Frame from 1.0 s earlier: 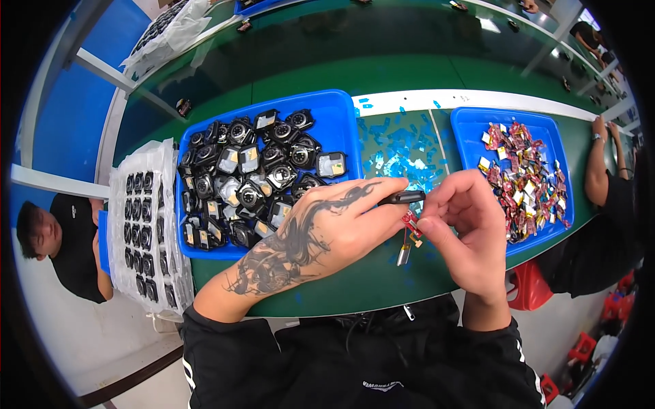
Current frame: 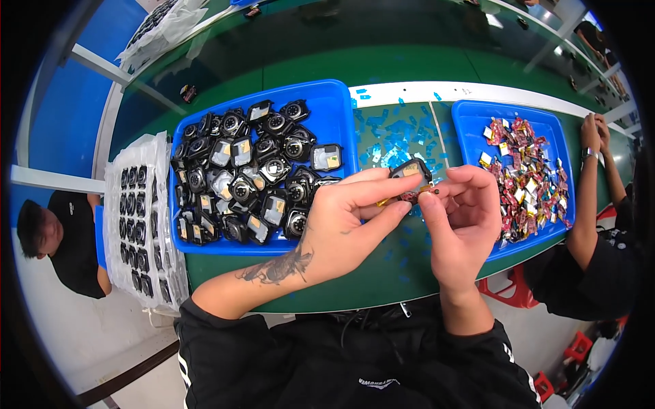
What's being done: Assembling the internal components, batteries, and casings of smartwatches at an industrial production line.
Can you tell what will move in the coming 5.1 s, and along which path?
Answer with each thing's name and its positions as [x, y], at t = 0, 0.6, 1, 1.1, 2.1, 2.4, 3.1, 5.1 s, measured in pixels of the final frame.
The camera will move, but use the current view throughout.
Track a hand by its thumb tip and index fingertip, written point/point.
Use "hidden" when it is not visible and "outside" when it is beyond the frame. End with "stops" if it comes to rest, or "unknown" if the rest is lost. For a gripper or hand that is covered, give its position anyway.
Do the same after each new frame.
black smartwatch casing with attached red circuit board and battery: [409, 180] [314, 92] [402, 45] [441, 46] stops
black smartwatch casing: hidden hidden hidden hidden [388, 163] [347, 159] [389, 174] [406, 169]
left hand: [397, 211]/[413, 180] [350, 140]/[348, 88] [281, 148]/[288, 126] [281, 141]/[286, 125] [387, 170]/[394, 144] [351, 175]/[358, 145] [397, 209]/[397, 198] [390, 197]/[406, 157]
right hand: [420, 197]/[448, 172] [429, 107]/[431, 75] [417, 58]/[426, 48] [438, 48]/[442, 47] [507, 170]/[507, 154] [487, 155]/[487, 147] [407, 194]/[416, 189] [406, 190]/[416, 189]

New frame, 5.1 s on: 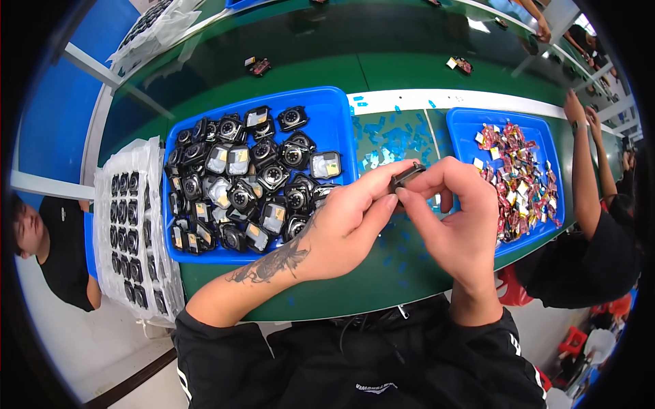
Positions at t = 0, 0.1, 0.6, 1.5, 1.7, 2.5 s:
black smartwatch casing: [407, 176] [411, 186] [403, 181] [406, 194] [405, 188] [397, 193]
red circuit board with wired battery: hidden [403, 213] [413, 206] [416, 204] [406, 201] [395, 205]
left hand: [392, 203]/[406, 164] [394, 205]/[411, 170] [387, 189]/[409, 149] [406, 219]/[417, 190] [400, 211]/[416, 162] [393, 211]/[408, 160]
right hand: [409, 196]/[419, 195] [420, 195]/[433, 191] [422, 210]/[430, 192] [423, 209]/[439, 192] [415, 209]/[441, 191] [405, 208]/[422, 174]

